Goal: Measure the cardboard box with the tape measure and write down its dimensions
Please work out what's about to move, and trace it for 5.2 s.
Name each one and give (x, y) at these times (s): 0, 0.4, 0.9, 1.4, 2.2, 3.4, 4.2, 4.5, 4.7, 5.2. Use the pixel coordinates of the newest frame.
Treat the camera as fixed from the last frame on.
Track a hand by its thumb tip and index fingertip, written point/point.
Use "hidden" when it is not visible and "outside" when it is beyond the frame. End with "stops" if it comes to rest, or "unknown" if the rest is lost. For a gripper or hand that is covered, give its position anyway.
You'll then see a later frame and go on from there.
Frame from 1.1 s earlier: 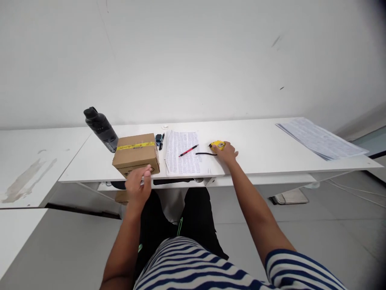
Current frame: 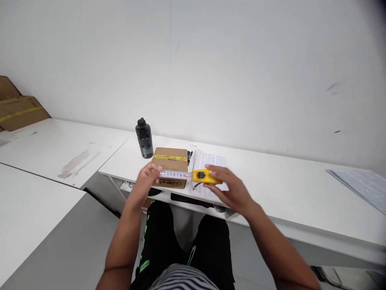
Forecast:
small cardboard box with yellow tape: (171, 167) (171, 167) (171, 167) (171, 167) (166, 162) (166, 168) (163, 163) stops
yellow tape measure: (206, 176) (207, 160) (196, 157) (173, 179) (202, 162) (192, 158) (178, 197) (219, 212) (239, 218) (235, 214)
red and black pen: (214, 173) (214, 173) (214, 173) (214, 173) (214, 173) (214, 173) (214, 173) (214, 173) (216, 168) (254, 182)
left hand: (160, 166)/(157, 173) (159, 153)/(152, 156) (157, 152)/(152, 160) unknown
right hand: (209, 185)/(210, 172) (205, 162)/(203, 150) (195, 163)/(195, 151) (167, 175)/(165, 167) (196, 164)/(204, 151) (194, 165)/(189, 146) (176, 206)/(182, 177) (226, 170)/(228, 160) (224, 168)/(224, 167) (238, 174)/(238, 182)

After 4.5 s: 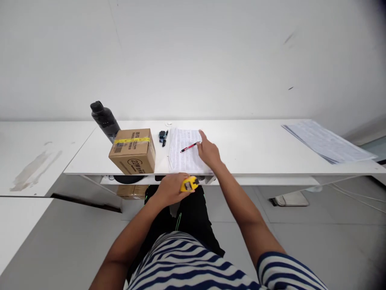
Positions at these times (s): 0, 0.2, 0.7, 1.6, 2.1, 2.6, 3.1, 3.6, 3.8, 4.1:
yellow tape measure: (189, 184) (209, 184) (206, 182) (207, 182) (206, 182) (207, 182) (208, 183) (189, 176) (160, 172) (139, 173)
red and black pen: (190, 147) (189, 145) (219, 152) (217, 149) (217, 149) (218, 149) (218, 149) (194, 150) stops
left hand: (194, 190)/(191, 179) (211, 189)/(206, 180) (204, 184)/(205, 178) (204, 183)/(204, 176) (204, 183)/(204, 174) (204, 183)/(205, 174) (205, 184)/(205, 176) (196, 186)/(186, 171) (162, 182)/(156, 160) (131, 173)/(140, 162)
right hand: (195, 144)/(197, 134) (196, 142)/(196, 141) (207, 146)/(208, 152) (204, 151)/(211, 156) (205, 151)/(213, 155) (205, 150)/(212, 155) (206, 151)/(213, 155) (203, 149)/(203, 141) (183, 157)/(181, 142) (138, 189)/(141, 167)

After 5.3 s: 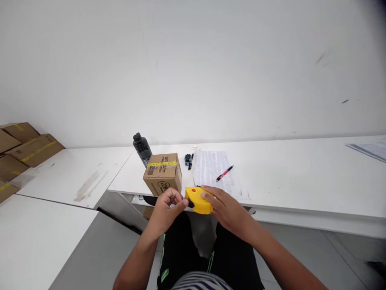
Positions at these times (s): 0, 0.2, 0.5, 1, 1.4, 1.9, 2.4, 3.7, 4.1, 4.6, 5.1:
small cardboard box with yellow tape: (163, 173) (163, 173) (163, 173) (163, 173) (163, 173) (163, 173) (163, 173) (161, 189) (162, 191) (160, 184) (158, 185)
yellow tape measure: (198, 200) (198, 202) (225, 186) (191, 158) (187, 157) (153, 192) (155, 185) (136, 173) (141, 173) (182, 175) (179, 175)
left hand: (187, 198)/(182, 196) (190, 203)/(186, 193) (149, 179)/(145, 182) (152, 162)/(150, 163) (150, 162)/(148, 168) (165, 147)/(163, 151) (162, 151)/(161, 155) (138, 182)/(135, 174) (138, 184)/(139, 177) (138, 181)/(139, 175) (139, 180)/(139, 175)
right hand: (211, 203)/(199, 192) (211, 206)/(199, 196) (235, 191)/(227, 175) (197, 159)/(192, 146) (192, 163)/(189, 150) (147, 198)/(145, 186) (149, 192)/(154, 173) (139, 175)/(132, 166) (141, 177)/(133, 170) (183, 180)/(175, 168) (180, 182)/(175, 165)

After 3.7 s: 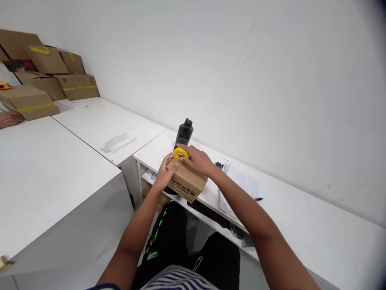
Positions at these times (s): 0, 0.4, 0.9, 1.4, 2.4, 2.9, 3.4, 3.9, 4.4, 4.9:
small cardboard box with yellow tape: (188, 179) (189, 181) (190, 174) (189, 173) (190, 172) (189, 170) (193, 161) stops
yellow tape measure: (180, 154) (183, 156) (228, 179) (222, 178) (224, 179) (224, 179) (237, 236) (254, 232) (257, 240) (256, 242)
red and black pen: (256, 199) (256, 199) (256, 199) (256, 199) (256, 199) (256, 199) (256, 199) (259, 194) (288, 214) (288, 214)
left hand: (177, 162)/(173, 152) (177, 164)/(176, 158) (177, 161)/(176, 156) (177, 161)/(175, 155) (178, 161)/(175, 156) (178, 161)/(175, 156) (237, 230)/(228, 204) (265, 248)/(257, 215) (262, 254)/(261, 218) (261, 255)/(260, 219)
right hand: (183, 157)/(179, 145) (185, 160)/(178, 149) (231, 185)/(225, 169) (226, 186)/(226, 167) (224, 186)/(223, 168) (223, 188)/(226, 170) (223, 241)/(241, 226) (277, 203)/(267, 190) (278, 198)/(269, 203) (271, 203)/(281, 216)

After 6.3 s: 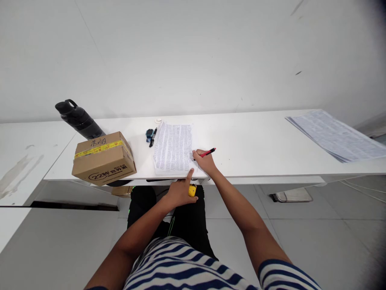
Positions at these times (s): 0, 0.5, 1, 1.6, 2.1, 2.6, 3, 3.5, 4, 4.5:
yellow tape measure: (192, 191) (192, 190) (192, 191) (191, 191) (132, 186) (101, 194) (81, 197) (121, 150) (123, 142) (124, 143)
red and black pen: (206, 153) (205, 153) (205, 153) (203, 153) (179, 160) stops
left hand: (196, 199)/(191, 169) (197, 199)/(191, 169) (196, 199)/(191, 169) (197, 201)/(190, 169) (117, 186)/(133, 175) unknown
right hand: (193, 152)/(201, 159) (193, 152)/(202, 159) (193, 153)/(199, 160) (195, 148)/(195, 151) (149, 185)/(147, 164) (106, 213)/(112, 178) (90, 211)/(72, 190) (133, 148)/(130, 133) (119, 143)/(119, 132) (120, 151)/(121, 132)

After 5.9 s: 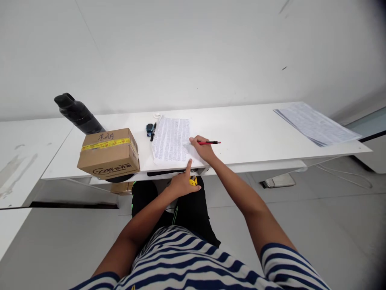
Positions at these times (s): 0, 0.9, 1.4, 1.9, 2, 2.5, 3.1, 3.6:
right hand: (192, 138)/(192, 145) (187, 147)/(195, 154) stops

